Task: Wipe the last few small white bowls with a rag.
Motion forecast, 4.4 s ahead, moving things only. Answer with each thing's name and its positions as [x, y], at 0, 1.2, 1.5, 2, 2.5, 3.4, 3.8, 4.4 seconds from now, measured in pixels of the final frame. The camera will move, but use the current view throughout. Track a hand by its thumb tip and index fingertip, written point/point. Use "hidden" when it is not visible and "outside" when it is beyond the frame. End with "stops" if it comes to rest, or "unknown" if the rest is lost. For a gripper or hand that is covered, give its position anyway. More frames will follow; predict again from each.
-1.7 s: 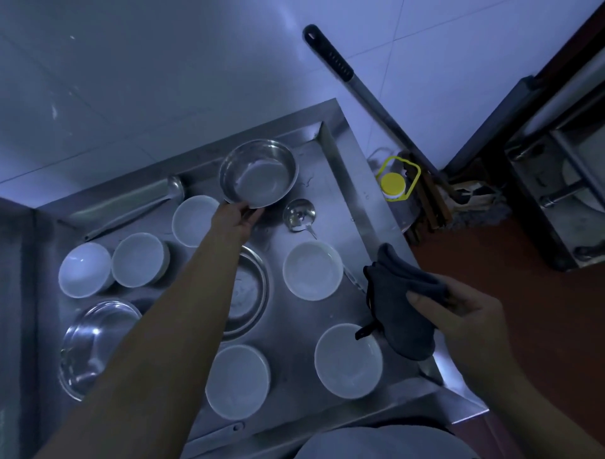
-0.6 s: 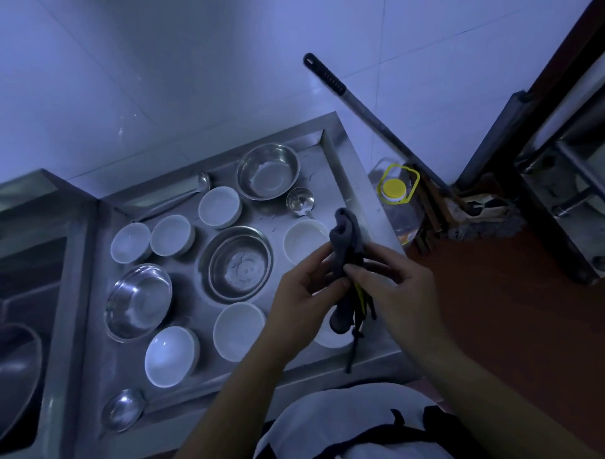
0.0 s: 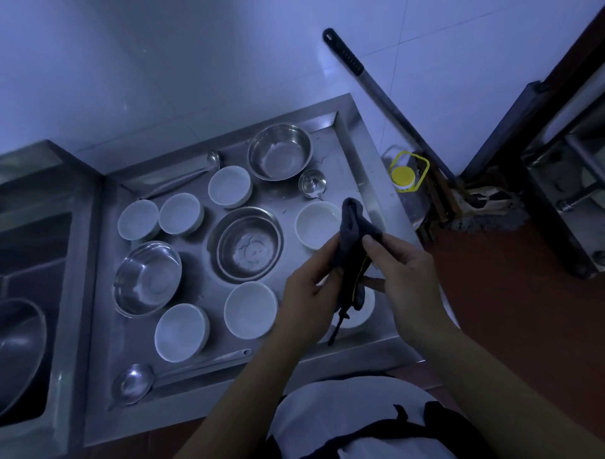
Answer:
dark gray rag: [352, 254] [368, 412] [352, 385] [312, 322] [358, 328] [334, 337] [357, 267] [320, 283]
small white bowl: [318, 224] [319, 232] [310, 262] [310, 300] [301, 327] [297, 366] [331, 260] [267, 308]
left hand: [334, 268]/[344, 230] [298, 246]/[301, 216] [283, 282]/[289, 246] [287, 341]/[289, 288] [273, 378]/[260, 309] [261, 373]/[287, 314] [262, 330]/[256, 235] [252, 344]/[229, 278]
right hand: [366, 238]/[355, 229] [384, 436]/[390, 409] [375, 406]/[380, 379] [315, 353]/[322, 325] [329, 338]/[388, 344] [356, 354]/[343, 322] [345, 289]/[402, 270] [325, 295]/[350, 271]

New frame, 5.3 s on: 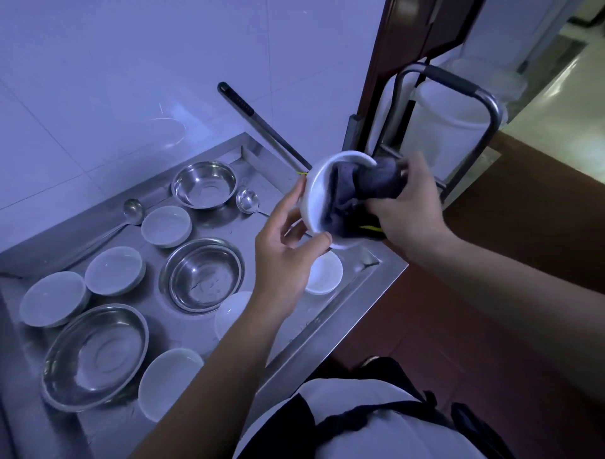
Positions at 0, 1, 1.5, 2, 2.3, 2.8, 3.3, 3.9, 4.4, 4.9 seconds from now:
dark gray rag: [357, 197] [371, 265] [399, 274] [390, 299] [377, 294] [426, 295] [421, 212] [439, 194] [466, 185] [477, 165]
small white bowl: [340, 199] [315, 220] [342, 245] [360, 257] [388, 239] [413, 247] [395, 235] [425, 200] [468, 216] [450, 169]
left hand: [326, 239]/[310, 182] [298, 253]/[279, 196] [322, 278]/[309, 223] [336, 287]/[324, 232] [342, 315]/[354, 279] [350, 284]/[352, 269] [455, 247]/[423, 221] [424, 225]/[422, 187] [454, 223]/[444, 187] [452, 163]/[418, 146]
right hand: [366, 204]/[390, 178] [394, 277]/[371, 263] [409, 268]/[401, 247] [385, 271]/[379, 260] [397, 274]/[385, 267] [433, 270]/[438, 267] [413, 238]/[420, 219] [449, 213]/[435, 171] [463, 171]/[433, 152] [493, 154]/[454, 131]

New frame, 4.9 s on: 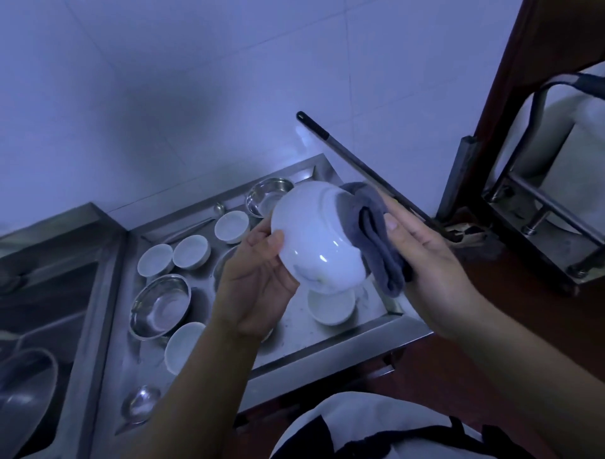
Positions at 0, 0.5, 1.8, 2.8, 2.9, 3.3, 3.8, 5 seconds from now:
dark gray rag: [374, 237] [360, 221] [380, 252] [379, 314] [376, 324] [384, 357] [375, 350] [357, 288]
small white bowl: [319, 237] [325, 208] [332, 239] [281, 256] [283, 256] [288, 240] stops
small white bowl: [331, 305] [331, 305] [331, 305] [331, 305] [331, 305] [331, 305] [327, 297] [332, 269]
left hand: [295, 232]/[309, 206] [334, 228]/[342, 204] [314, 227]/[328, 209] [288, 274]/[292, 264] [290, 274]/[294, 262] [290, 264]/[296, 245] [307, 297]/[321, 279] [314, 295]/[325, 240]
right hand: [388, 228]/[360, 194] [351, 258]/[350, 201] [376, 287]/[383, 232] [377, 330]/[381, 301] [376, 339]/[379, 311] [383, 376]/[389, 346] [379, 362]/[396, 334] [363, 295]/[375, 264]

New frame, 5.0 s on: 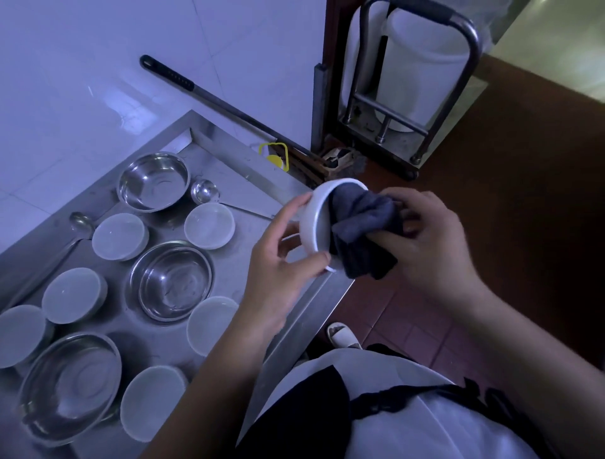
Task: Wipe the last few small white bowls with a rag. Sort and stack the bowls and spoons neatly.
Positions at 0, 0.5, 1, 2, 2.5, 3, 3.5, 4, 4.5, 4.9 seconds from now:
dark gray rag: [364, 230] [341, 222] [339, 219] [401, 287] [392, 265] [362, 260] [355, 276] [353, 275] [345, 252] [349, 255]
small white bowl: [333, 223] [342, 223] [347, 230] [282, 249] stops
left hand: [329, 258]/[313, 196] [331, 259]/[323, 198] [330, 256]/[326, 203] [273, 263]/[270, 263] [272, 256]/[259, 245] [367, 284]/[347, 232] [360, 290]/[351, 255] [332, 278]/[327, 274] [359, 300]/[342, 262] [359, 328]/[344, 282]
right hand: [370, 234]/[376, 199] [342, 240]/[335, 208] [362, 260]/[344, 266] [413, 292]/[415, 266] [407, 273]/[416, 239] [378, 267]/[379, 250] [364, 267]/[357, 259] [371, 252]/[370, 254] [357, 267]/[346, 243] [363, 265]/[347, 239]

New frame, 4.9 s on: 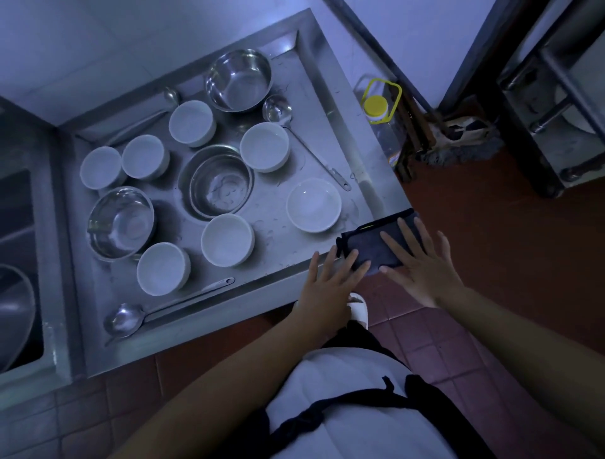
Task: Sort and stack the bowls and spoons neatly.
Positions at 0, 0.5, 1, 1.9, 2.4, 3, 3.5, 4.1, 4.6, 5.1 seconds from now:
small white bowl: [265, 147] [265, 147] [265, 147] [265, 147] [265, 147] [258, 146] [263, 149] [215, 218] [213, 238] [211, 241]
small white bowl: [314, 204] [314, 204] [301, 213] [215, 241] [216, 241] [213, 241] [213, 241] [213, 241] hidden hidden
small white bowl: [102, 168] [102, 168] [102, 168] [102, 168] [102, 168] [105, 168] [71, 164] [145, 265] stops
left hand: [345, 318]/[358, 269] [257, 315]/[234, 277] [187, 302]/[152, 273] [165, 284]/[137, 253] [112, 188]/[84, 165] [123, 178]/[100, 145] [97, 178]/[57, 145] [170, 289]/[149, 236] [170, 290]/[147, 238] [159, 272]/[137, 226]
right hand: [384, 265]/[387, 229] [315, 272]/[317, 223] [285, 239]/[291, 185] [211, 270]/[208, 214] [203, 258]/[224, 209] [227, 167]/[249, 110] [229, 163]/[259, 115] [198, 251]/[202, 189] [201, 270]/[205, 210] [180, 232]/[195, 176]

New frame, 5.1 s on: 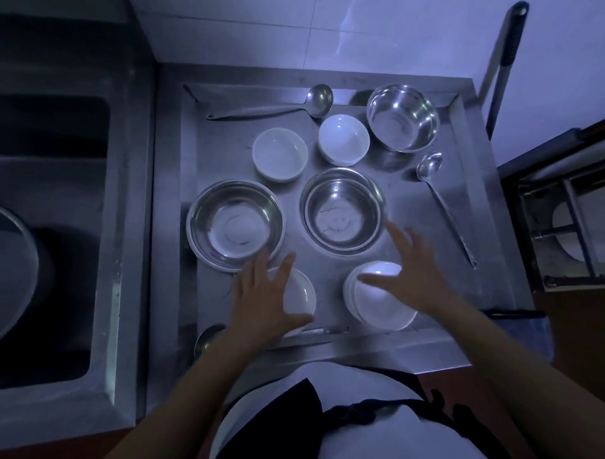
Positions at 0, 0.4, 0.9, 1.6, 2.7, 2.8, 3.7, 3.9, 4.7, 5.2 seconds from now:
wide stainless steel bowl: [235, 225] [235, 225] [235, 225] [235, 225] [235, 225] [235, 225] [235, 225] [235, 225] [238, 223] [338, 177]
small white bowl: [343, 140] [343, 140] [339, 139] [411, 276] [403, 297] [376, 295] [283, 297] [283, 297] [284, 305] [284, 305]
small white bowl: [280, 154] [280, 154] [287, 151] [288, 297] [283, 308] [283, 308] hidden hidden hidden hidden
left hand: [313, 314]/[290, 246] [310, 175]/[276, 117] [303, 175]/[289, 121] [315, 336]/[295, 260] [289, 349]/[260, 284] [281, 342]/[260, 293] [264, 320]/[276, 299] [266, 316]/[276, 298] [223, 243]/[202, 223] [302, 194]/[309, 171]
right hand: [358, 278]/[384, 219] [340, 186]/[342, 123] [339, 172]/[323, 111] [384, 309]/[418, 239] [376, 342]/[414, 265] [357, 349]/[381, 262] [285, 300]/[293, 275] [284, 301]/[291, 279] [258, 220]/[267, 186] [360, 209]/[375, 147]

